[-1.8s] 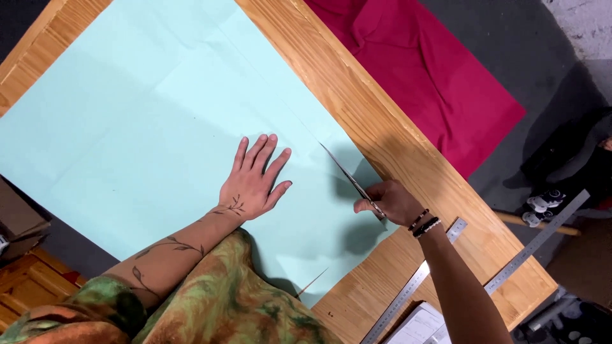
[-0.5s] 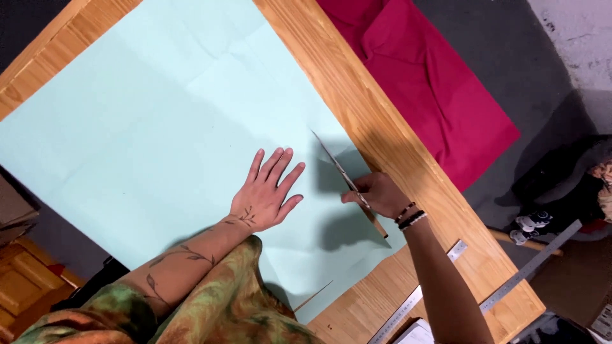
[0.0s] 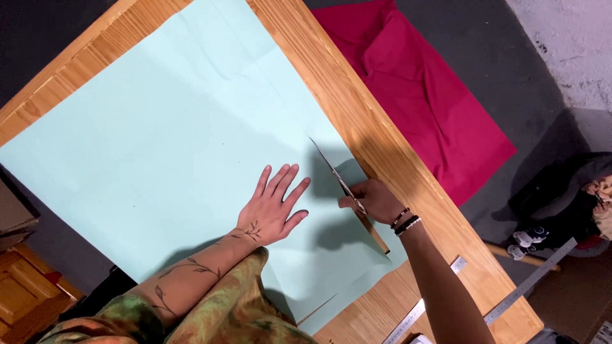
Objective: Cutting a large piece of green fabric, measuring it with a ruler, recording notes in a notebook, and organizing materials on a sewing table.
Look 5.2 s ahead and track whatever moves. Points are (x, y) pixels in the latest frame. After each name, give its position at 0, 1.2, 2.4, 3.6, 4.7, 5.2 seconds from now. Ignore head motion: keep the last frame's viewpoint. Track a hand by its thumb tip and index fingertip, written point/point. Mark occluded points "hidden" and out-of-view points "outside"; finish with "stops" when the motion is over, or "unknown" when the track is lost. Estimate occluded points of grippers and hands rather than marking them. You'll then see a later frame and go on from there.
metal scissors: (342, 183) (327, 164) (305, 130) (280, 103) (265, 77) (251, 64)
right hand: (336, 203)/(364, 213) (316, 178)/(346, 190) (297, 149)/(327, 161) (274, 117)/(306, 127) (259, 94)/(293, 106) (241, 79)/(281, 89)

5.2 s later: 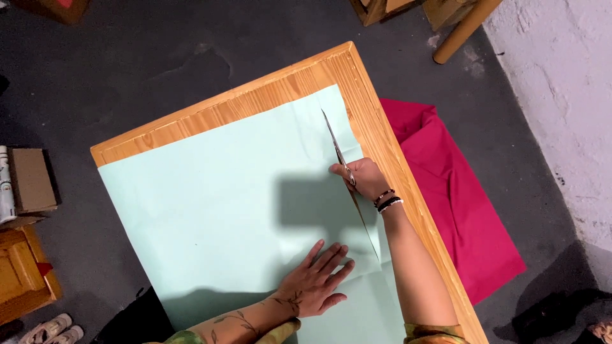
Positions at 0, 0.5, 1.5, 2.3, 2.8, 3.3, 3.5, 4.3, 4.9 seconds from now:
metal scissors: (340, 157) (336, 146) (343, 127) (350, 175) (334, 132) (329, 127) (330, 127) (276, 273) (284, 315)
large mint green fabric sheet: (256, 229) (256, 229) (256, 229) (266, 236) (259, 226) (252, 227) (253, 229) (300, 276) (300, 276)
mint green fabric offcut strip: hidden hidden hidden hidden hidden hidden hidden (377, 242) outside
left hand: (346, 298)/(351, 264) (347, 298)/(351, 264) (346, 298)/(351, 264) (310, 105)/(305, 97) (308, 108)/(318, 101) (310, 99)/(313, 98) (310, 100)/(313, 99) (351, 125)/(341, 71) (407, 188)/(413, 187)
right hand: (329, 166)/(358, 182) (324, 156)/(353, 172) (327, 144)/(336, 167) (333, 205)/(360, 217) (316, 169)/(356, 167) (313, 163)/(351, 169) (316, 162)/(355, 171) (269, 295)/(283, 293) outside

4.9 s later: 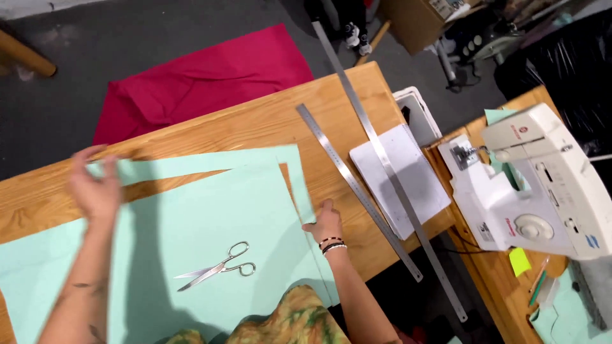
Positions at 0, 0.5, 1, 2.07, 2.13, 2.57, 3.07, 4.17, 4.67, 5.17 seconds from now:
metal scissors: (220, 268) (220, 268) (220, 268) (215, 262) (215, 262) (280, 245) (343, 204) stops
large mint green fabric sheet: (172, 258) (172, 258) (172, 258) (172, 258) (172, 258) (172, 258) (186, 273) (141, 221) (183, 268) (193, 266)
mint green fabric offcut strip: (282, 155) (331, 172) (373, 143) (409, 121) (409, 121) (409, 121) hidden hidden hidden hidden
left hand: (109, 159)/(107, 153) (355, 205)/(351, 185) (425, 128)/(416, 125) unknown
right hand: (302, 226)/(319, 208) (339, 149)/(345, 142) (366, 173)/(371, 149) (295, 198)/(294, 181) (281, 214)/(277, 196) (291, 243)/(285, 235) (352, 205)/(356, 203) (293, 63)/(301, 64) (329, 217)/(314, 220) (185, 245)/(185, 210)

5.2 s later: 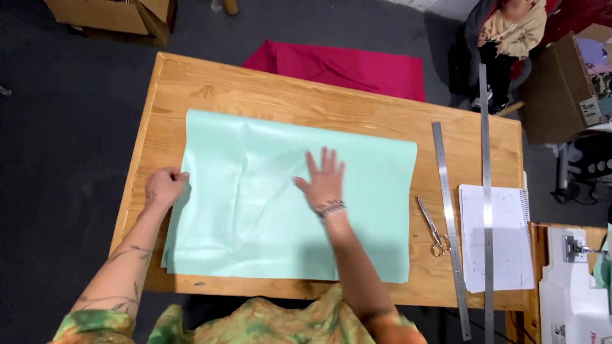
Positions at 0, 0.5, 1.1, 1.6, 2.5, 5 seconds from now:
large mint green fabric sheet: (292, 199) (279, 198) (326, 229) (325, 224) (388, 319) (375, 263)
folded mint green fabric pieces: hidden hidden hidden outside outside (376, 239)
left hand: (188, 175)/(181, 178) (209, 169)/(206, 165) (322, 174)/(323, 151) (291, 160)/(284, 145) unknown
right hand: (295, 179)/(308, 153) (275, 134)/(292, 122) (373, 248)/(383, 232) (331, 291)/(362, 290) outside (354, 319)/(349, 316)

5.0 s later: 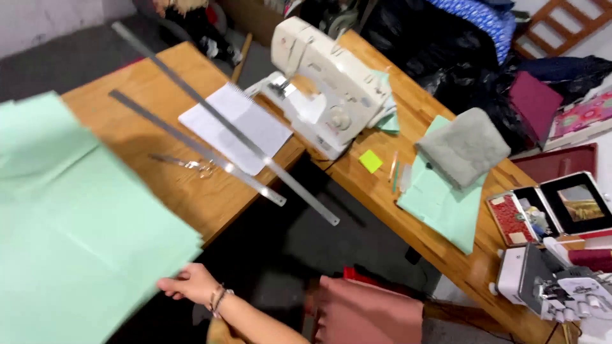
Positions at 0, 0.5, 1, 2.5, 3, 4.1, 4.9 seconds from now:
large mint green fabric sheet: (81, 229) (23, 304) stops
folded mint green fabric pieces: (124, 210) (54, 216) stops
long steel ruler: (228, 124) (228, 124) (228, 124) (224, 125) (206, 119) (183, 138) (184, 143)
short steel ruler: (199, 148) (199, 148) (199, 148) (199, 148) (199, 148) (195, 158) (181, 144)
orange ballpoint pen: (393, 167) (393, 167) (396, 165) (305, 177) (286, 188) (269, 122) (253, 138)
right hand: (158, 283)/(164, 285) (284, 196)/(286, 195) (387, 182)/(393, 181) (291, 177)/(303, 170) (277, 183)/(277, 173) (254, 136)/(256, 134) (240, 153)/(238, 152)

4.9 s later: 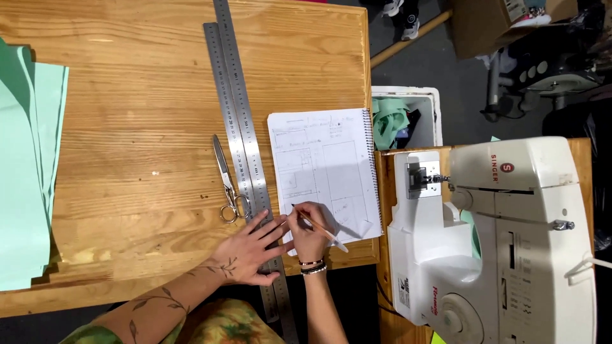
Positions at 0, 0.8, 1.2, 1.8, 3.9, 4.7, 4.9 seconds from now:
orange ballpoint pen: (319, 227) (321, 232) (324, 233) (320, 234) outside outside outside
left hand: (282, 276)/(297, 243) (282, 273)/(298, 241) (282, 274)/(299, 239) (282, 275)/(296, 241) outside outside outside
right hand: (296, 211)/(295, 209) (300, 208)/(298, 208) (295, 213)/(297, 212) (295, 211)/(295, 213) outside outside outside

